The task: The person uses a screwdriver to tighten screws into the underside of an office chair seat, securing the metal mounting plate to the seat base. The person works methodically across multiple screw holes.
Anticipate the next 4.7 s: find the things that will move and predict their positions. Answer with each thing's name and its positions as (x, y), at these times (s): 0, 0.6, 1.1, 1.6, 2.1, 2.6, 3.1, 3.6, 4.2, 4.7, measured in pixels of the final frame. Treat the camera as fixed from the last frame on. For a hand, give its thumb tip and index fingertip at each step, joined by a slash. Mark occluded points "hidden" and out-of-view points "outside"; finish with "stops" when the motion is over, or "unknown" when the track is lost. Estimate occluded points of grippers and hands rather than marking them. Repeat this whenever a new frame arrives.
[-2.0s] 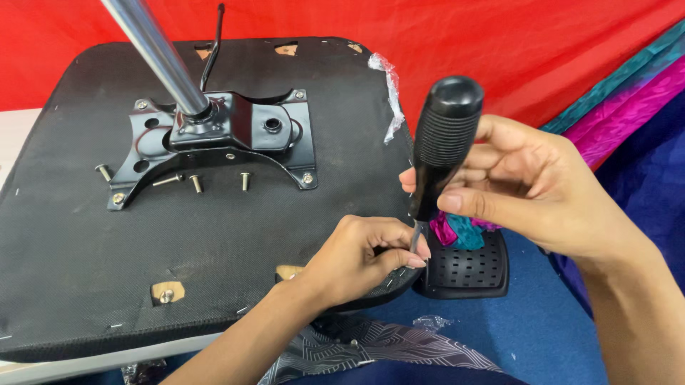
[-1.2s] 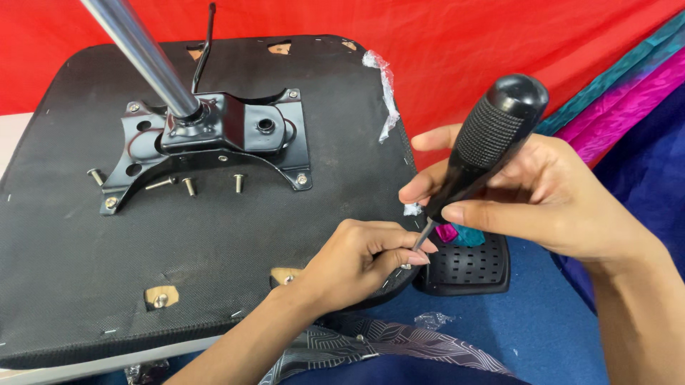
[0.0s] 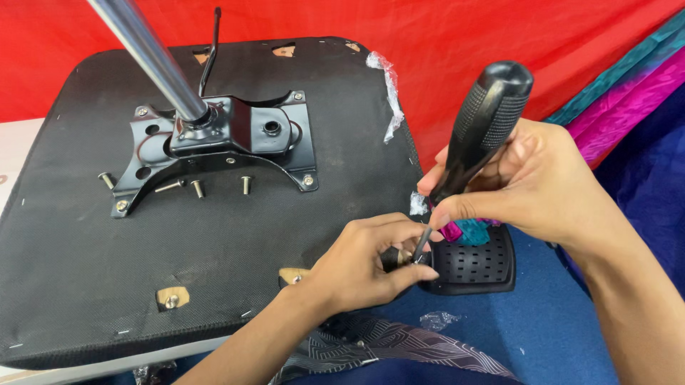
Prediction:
black-handled screwdriver: (476, 139) (490, 147) (447, 147) (439, 154) (500, 173) (488, 147) (486, 155) (462, 156) (447, 159) (386, 188)
silver screw: (407, 257) (409, 261) (411, 265) (411, 267) (412, 270) (412, 266) (409, 264) (413, 266) (414, 268) hidden
left hand: (428, 275)/(431, 245) (416, 265)/(435, 248) (418, 255)/(421, 247) (426, 269)/(423, 250) (428, 262)/(440, 255) (423, 252)/(441, 241) (422, 240)/(436, 237) (425, 247)/(436, 250) (429, 256)/(426, 255) (424, 262)/(434, 258)
right hand: (445, 214)/(447, 170) (454, 218)/(424, 163) (449, 212)/(415, 147) (414, 230)/(421, 180) (460, 243)/(439, 201) (435, 220)/(449, 181) (409, 229)/(440, 212) (452, 190)/(465, 187) (401, 201)/(400, 188) (350, 242)/(376, 221)

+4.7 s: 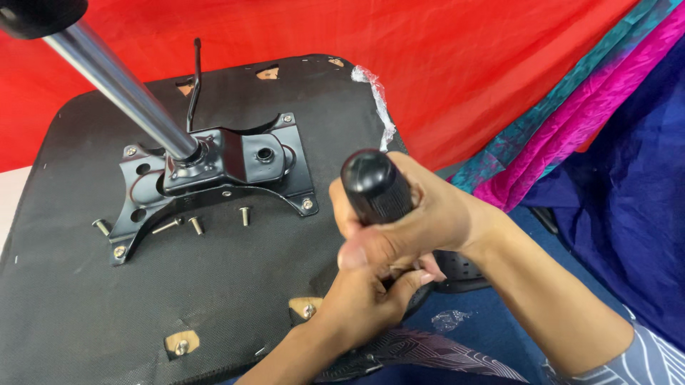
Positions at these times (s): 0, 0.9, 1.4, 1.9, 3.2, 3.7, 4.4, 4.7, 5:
black-handled screwdriver: (383, 209) (415, 198) (497, 159) (480, 183) (474, 177) (499, 174) (496, 155) (461, 161) (500, 166)
left hand: (429, 275)/(438, 269) (431, 280)/(435, 266) (432, 283)/(444, 255) (431, 270)/(436, 257) (473, 238)/(453, 276) (471, 248)/(451, 278) (462, 230)/(460, 257) (463, 230)/(442, 267) (436, 278)/(445, 255)
right hand: (353, 267)/(377, 242) (430, 234)/(403, 241) (456, 121)/(467, 166) (460, 226)/(452, 200) (476, 184)/(478, 186) (532, 142)/(528, 197) (502, 79)/(488, 117) (469, 208)/(438, 134) (480, 217)/(476, 172)

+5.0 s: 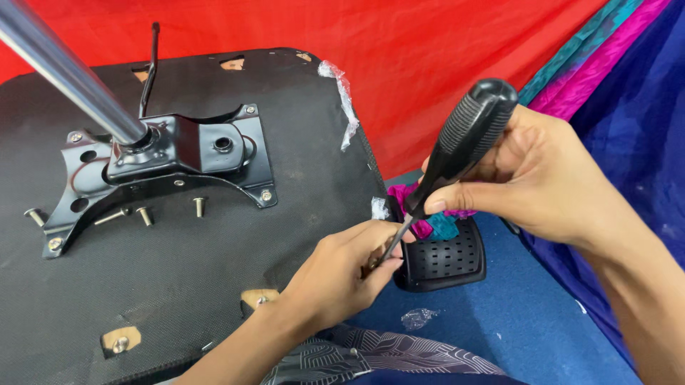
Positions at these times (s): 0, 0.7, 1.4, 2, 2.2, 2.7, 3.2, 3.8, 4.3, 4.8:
black-handled screwdriver: (458, 150) (472, 186) (425, 178) (455, 180) (414, 164) (395, 156) (399, 154) (419, 155) (424, 200) (408, 173)
left hand: (397, 264)/(406, 241) (387, 268)/(393, 243) (394, 250)/(399, 244) (388, 261)/(405, 253) (393, 256)/(402, 254) (387, 253)/(393, 248) (387, 256)/(391, 251) (388, 255)/(408, 219) (394, 224)/(386, 260) (387, 223)/(387, 259)
right hand: (438, 201)/(435, 156) (442, 242)/(391, 189) (456, 239)/(421, 203) (412, 161)/(428, 205) (365, 174)/(386, 189) (441, 203)/(423, 182) (369, 176)/(394, 187) (364, 145)/(388, 176) (490, 251)/(450, 235) (377, 168)/(401, 203)

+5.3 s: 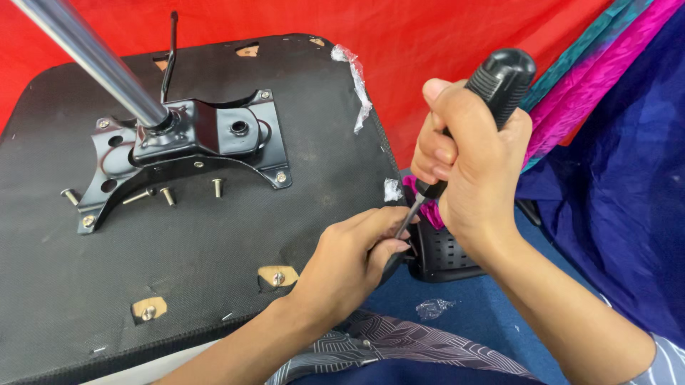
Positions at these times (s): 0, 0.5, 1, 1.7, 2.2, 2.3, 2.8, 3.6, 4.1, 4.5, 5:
black-handled screwdriver: (471, 128) (470, 151) (435, 149) (454, 167) (431, 138) (435, 135) (434, 148) (458, 147) (464, 123) (432, 148) (413, 159)
left hand: (402, 244)/(408, 218) (386, 267)/(399, 249) (398, 260)/(398, 247) (411, 246)/(421, 228) (406, 252)/(397, 251) (406, 252)/(391, 254) (420, 246)/(425, 216) (447, 222)/(459, 225) (438, 218)/(418, 231) (412, 251)/(414, 236) (407, 261)/(407, 252)
right hand: (440, 86)/(449, 130) (415, 132)/(435, 146) (415, 203)/(426, 183) (436, 223)/(424, 201) (450, 164)/(454, 181) (439, 156)/(452, 181) (385, 121)/(406, 173) (481, 192)/(476, 183) (416, 89)/(439, 146) (378, 171)/(387, 165) (443, 207)/(436, 192)

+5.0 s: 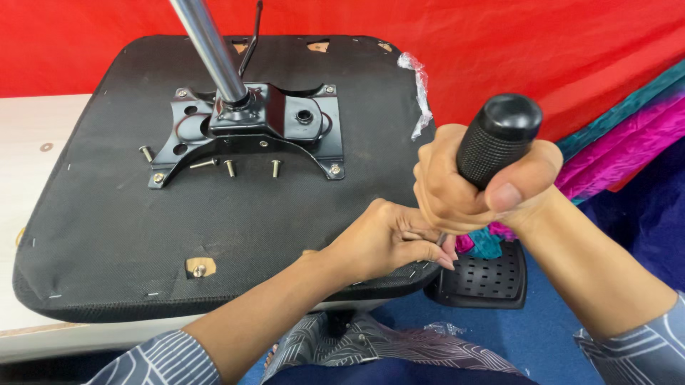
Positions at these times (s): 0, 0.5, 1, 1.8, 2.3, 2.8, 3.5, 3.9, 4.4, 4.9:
black-handled screwdriver: (486, 158) (488, 155) (512, 146) (511, 130) (525, 139) (495, 119) (458, 139) (496, 138) (528, 154) (505, 141)
left hand: (447, 262)/(448, 254) (447, 257)/(448, 253) (437, 244)/(457, 225) (443, 244)/(455, 236) (449, 246)/(456, 238) (440, 240)/(452, 234) (441, 230)/(451, 223) (440, 232)/(457, 228) (439, 234)/(457, 225) (438, 236)/(454, 236)
right hand: (515, 202)/(499, 194) (477, 182)/(491, 198) (465, 129)/(478, 172) (508, 118)/(527, 145) (492, 97)/(510, 137) (513, 139)/(515, 142) (396, 141)/(424, 151) (480, 162)/(498, 175) (481, 149)/(502, 167) (522, 138)/(524, 151)

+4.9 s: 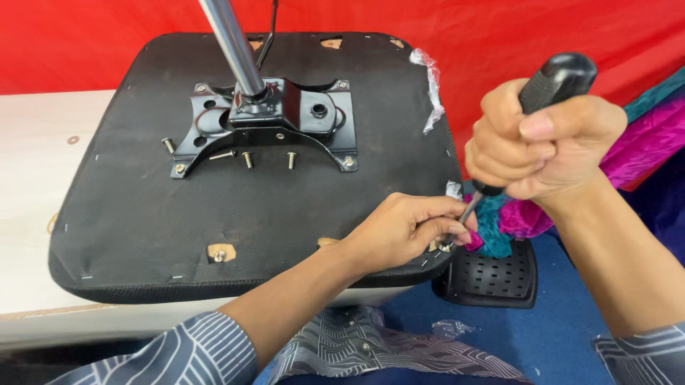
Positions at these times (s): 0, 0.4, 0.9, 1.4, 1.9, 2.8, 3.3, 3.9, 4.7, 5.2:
black-handled screwdriver: (527, 126) (561, 134) (552, 127) (508, 132) (483, 126) (521, 154) (569, 156) (553, 148) (487, 168) (540, 132)
left hand: (456, 223)/(471, 224) (456, 225)/(478, 211) (458, 237)/(470, 228) (456, 237)/(463, 237) (459, 237)/(468, 231) (451, 242)/(468, 243) (434, 240)/(474, 236) (439, 235)/(468, 239) (453, 242)/(462, 233) (458, 242)/(473, 238)
right hand: (544, 122)/(544, 137) (540, 110)/(543, 131) (566, 151)/(535, 148) (497, 154)/(510, 167) (473, 153)/(451, 123) (493, 225)/(474, 208) (500, 156)/(526, 153) (588, 200)/(555, 180) (429, 166)/(448, 188) (568, 170)/(514, 190)

